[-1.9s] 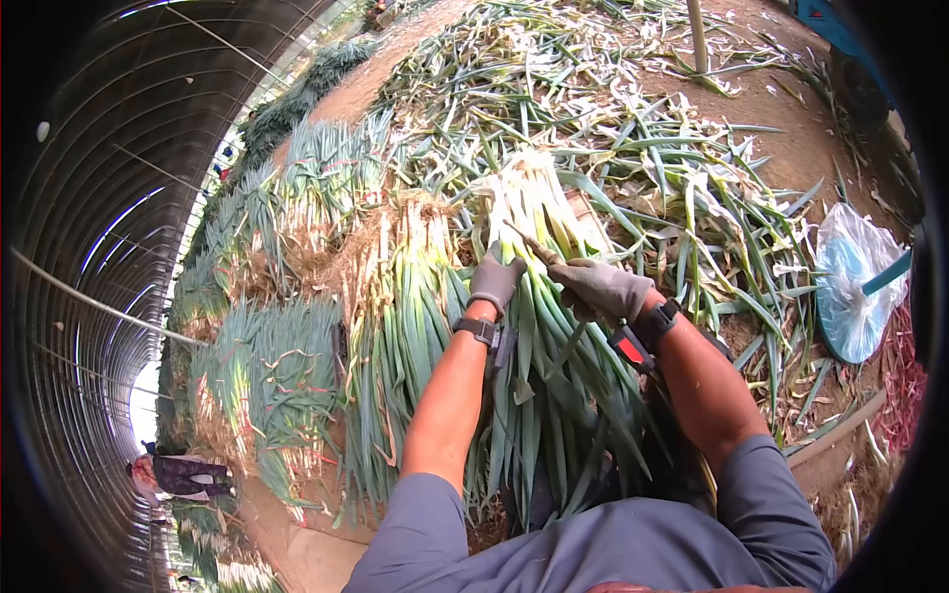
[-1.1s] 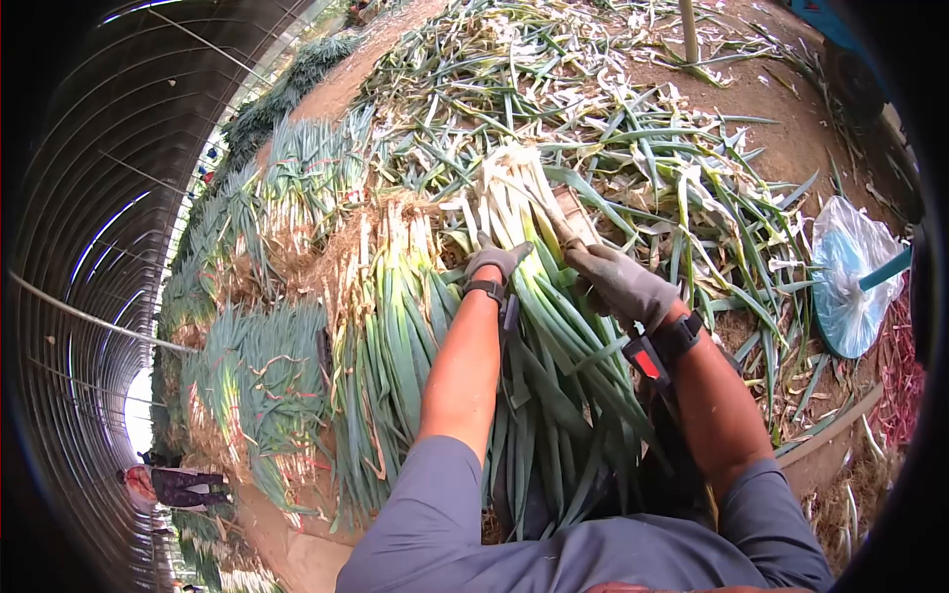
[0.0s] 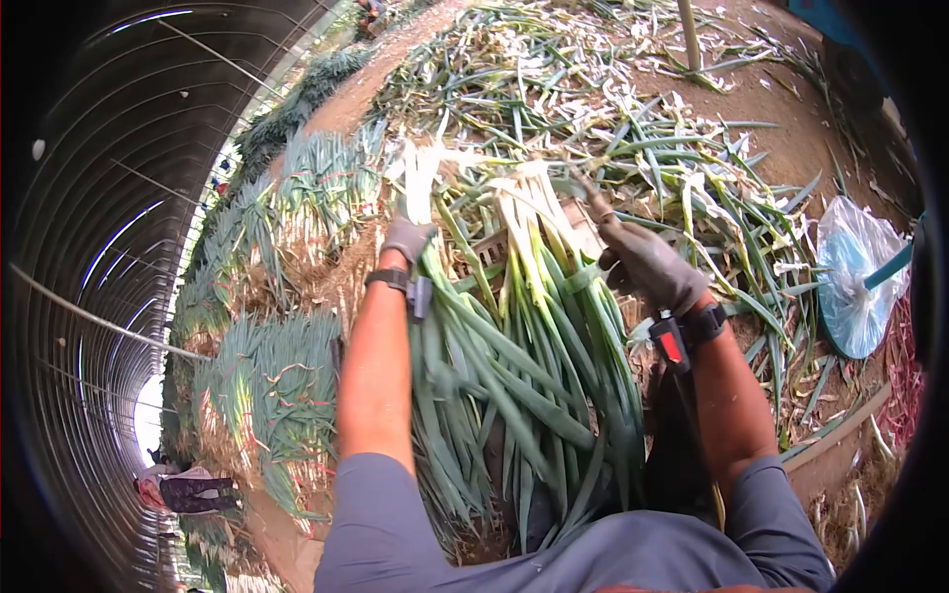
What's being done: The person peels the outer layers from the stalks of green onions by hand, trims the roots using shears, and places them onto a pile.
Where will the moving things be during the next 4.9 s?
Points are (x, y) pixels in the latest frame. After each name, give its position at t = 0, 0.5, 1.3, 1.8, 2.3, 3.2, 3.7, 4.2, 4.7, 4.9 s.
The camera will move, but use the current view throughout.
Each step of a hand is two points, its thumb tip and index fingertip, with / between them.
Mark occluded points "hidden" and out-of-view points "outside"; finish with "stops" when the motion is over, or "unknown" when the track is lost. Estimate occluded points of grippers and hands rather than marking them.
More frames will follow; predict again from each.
long metal trimming tool: (598, 203) (744, 352) hidden hidden hidden hidden hidden hidden hidden hidden
bunch of green onions: (427, 267) (305, 212) (454, 366) (444, 345) (454, 367) (677, 529) hidden hidden hidden hidden
strip of onion skins and leaves: hidden (444, 162) (714, 345) (752, 337) (779, 369) hidden hidden hidden hidden hidden
left hand: (431, 228)/(406, 197) (330, 205)/(315, 144) (489, 367)/(514, 233) (471, 360)/(488, 294) (474, 383)/(499, 325) (639, 498)/(677, 433) unknown
right hand: (608, 222)/(603, 243) (741, 363)/(745, 355) (693, 247)/(679, 185) (814, 309)/(816, 305) (781, 348)/(787, 324) (760, 537)/(771, 527) unknown

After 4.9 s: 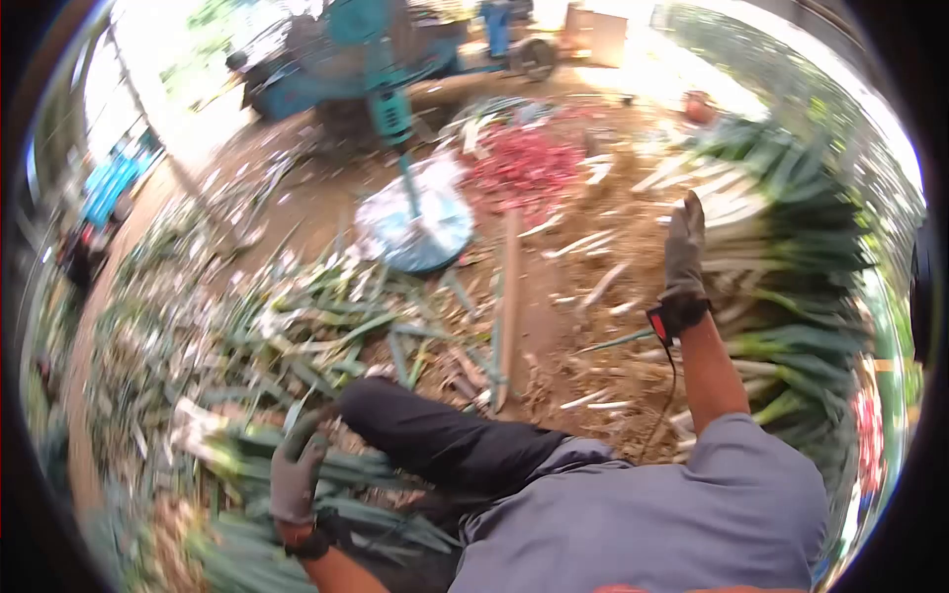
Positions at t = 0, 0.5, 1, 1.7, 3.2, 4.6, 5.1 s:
bunch of green onions: hidden (231, 471) (228, 461) (234, 463) hidden (242, 508) (257, 534)
strip of onion skins and leaves: hidden hidden hidden hidden (132, 486) (342, 384) (415, 338)
left hand: (322, 444)/(317, 417) (225, 485)/(218, 483) (219, 445)/(207, 468) (220, 441)/(212, 464) unknown
right hand: (679, 210)/(690, 194) (238, 397)/(234, 393) (246, 438)/(244, 415) (241, 473)/(237, 459) (239, 451)/(226, 450) (288, 379)/(278, 371) (362, 303)/(356, 289)

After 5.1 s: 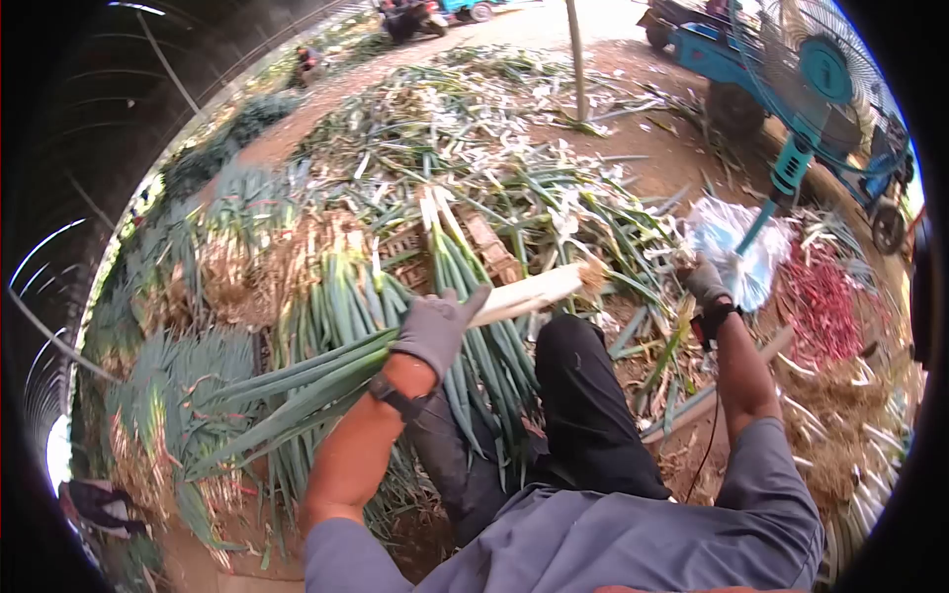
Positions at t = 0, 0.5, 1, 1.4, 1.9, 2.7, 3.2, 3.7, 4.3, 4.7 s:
bunch of green onions: (427, 326) (432, 285) (503, 277) (604, 272) hidden hidden hidden hidden hidden hidden
left hand: (447, 316)/(484, 284) (490, 279)/(519, 251) (483, 276)/(510, 268) (575, 238)/(588, 225) (711, 371)/(729, 337) (594, 336)/(599, 314) (500, 322)/(502, 314) (454, 273)/(452, 270) (421, 256)/(406, 249) (468, 235)/(430, 221)
right hand: (673, 273)/(677, 259) (562, 291)/(551, 260) (634, 330)/(626, 313) (671, 347)/(676, 332) unknown

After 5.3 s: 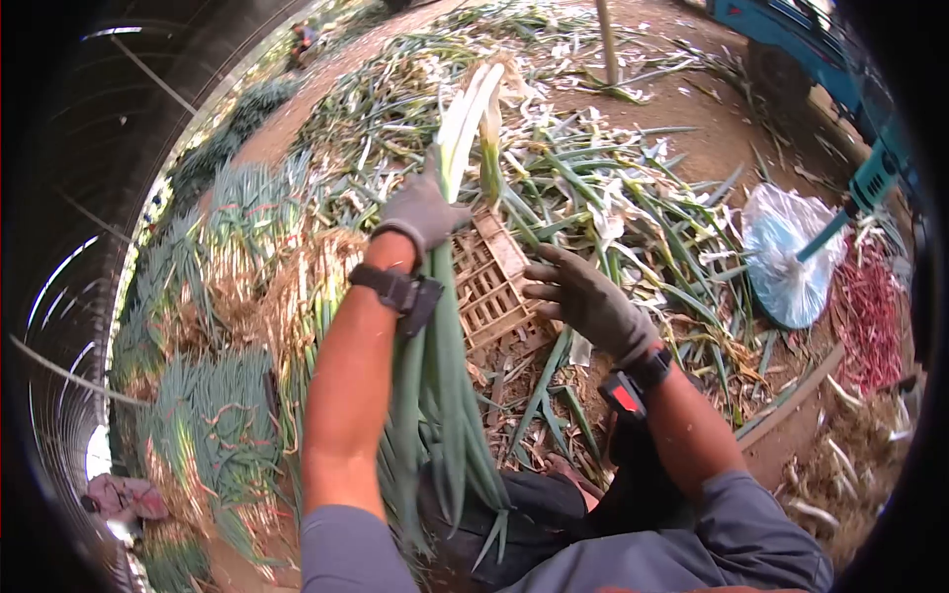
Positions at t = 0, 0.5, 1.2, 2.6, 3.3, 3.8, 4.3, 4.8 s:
bunch of green onions: (437, 215) (496, 367) (502, 403) (411, 510) (413, 512) (514, 502) (436, 577) (570, 480)
loose onion leaves with pale sheath: hidden hidden (703, 333) (713, 367) hidden hidden hidden hidden
left hand: (464, 218)/(425, 152) (521, 398)/(540, 320) (546, 415)/(517, 350) (433, 518)/(402, 475) (441, 522)/(408, 471) (523, 524)/(494, 486) (442, 568)/(443, 484) (439, 495)/(497, 429)
right hand: (568, 260)/(539, 250) (603, 273)/(571, 275) (531, 382)/(521, 339) (770, 442)/(770, 445) (650, 86)/(644, 23) (542, 492)/(484, 481) (590, 572)/(498, 584) (710, 510)/(717, 494)

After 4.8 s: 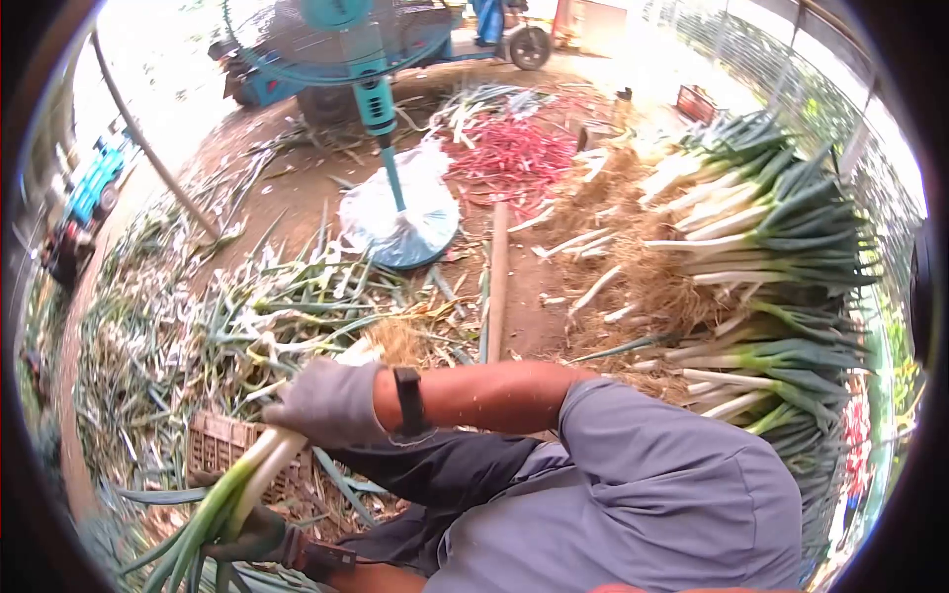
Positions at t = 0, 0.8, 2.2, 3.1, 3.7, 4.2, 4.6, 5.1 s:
long metal trimming tool: hidden hidden hidden hidden (442, 363) (342, 300) (133, 440) (248, 579)
bunch of green onions: (237, 489) (806, 139) (751, 171) hidden hidden hidden hidden hidden
thin green onion: (237, 528) (237, 528) (237, 528) (237, 528) (247, 527) (146, 429) hidden hidden
left hand: (206, 544)/(190, 492) (574, 287)/(557, 207) (294, 444)/(291, 422) (291, 515)/(286, 504) (258, 521)/(250, 529) (177, 434)/(172, 429) (224, 535)/(211, 506) (262, 574)/(243, 568)
right hand: (306, 431)/(299, 420) (729, 140)/(717, 135) (573, 253)/(572, 233) (448, 401)/(452, 398) (461, 375)/(466, 373) (377, 322)/(382, 330) (184, 457)/(179, 453) (313, 584)/(270, 558)

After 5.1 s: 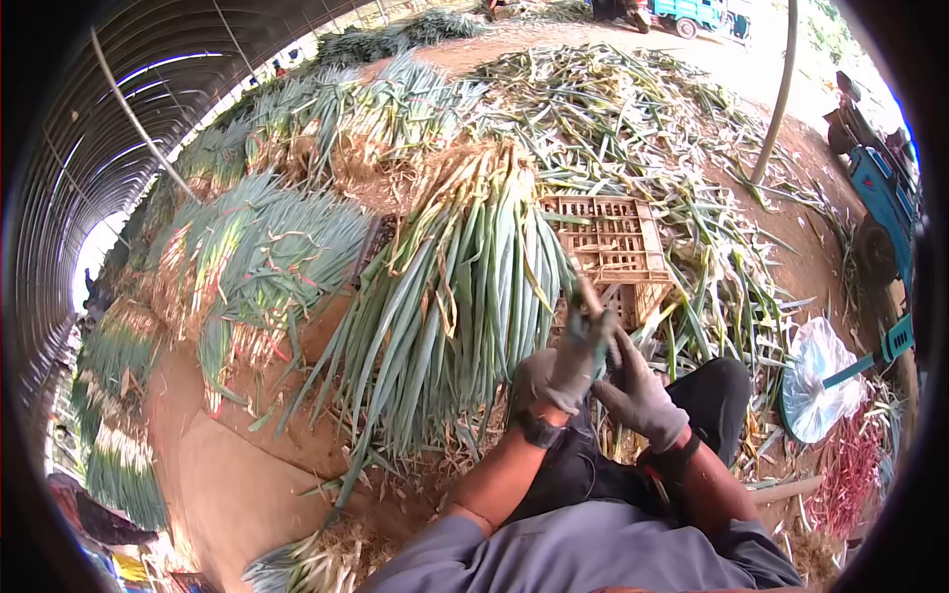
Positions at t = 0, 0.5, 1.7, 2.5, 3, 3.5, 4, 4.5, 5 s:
long metal trimming tool: (590, 299) (671, 192) (647, 246) (641, 230) (635, 227) (628, 225) (681, 196) (655, 210) (644, 225)
single green onion: hidden hidden (590, 252) (595, 234) (597, 254) (595, 265) (645, 205) (634, 241) (634, 241)
unpeeled green onion: hidden hidden hidden hidden hidden hidden hidden (521, 193) (538, 208)
left hand: (611, 323)/(610, 298) (527, 196)/(514, 180) (605, 246)/(588, 223) (610, 226)/(595, 216) (608, 253)/(597, 236) (607, 268)/(597, 255) (657, 202)/(643, 191) (536, 209)/(530, 206) (549, 216)/(531, 212)
right hand: (603, 380)/(619, 329) (667, 220)/(660, 232) (651, 258)/(647, 260) (643, 243)/(647, 247) (632, 233)/(635, 238) (628, 227)/(629, 234) (681, 209)/(673, 217) (664, 236)/(654, 233) (656, 244)/(649, 246)

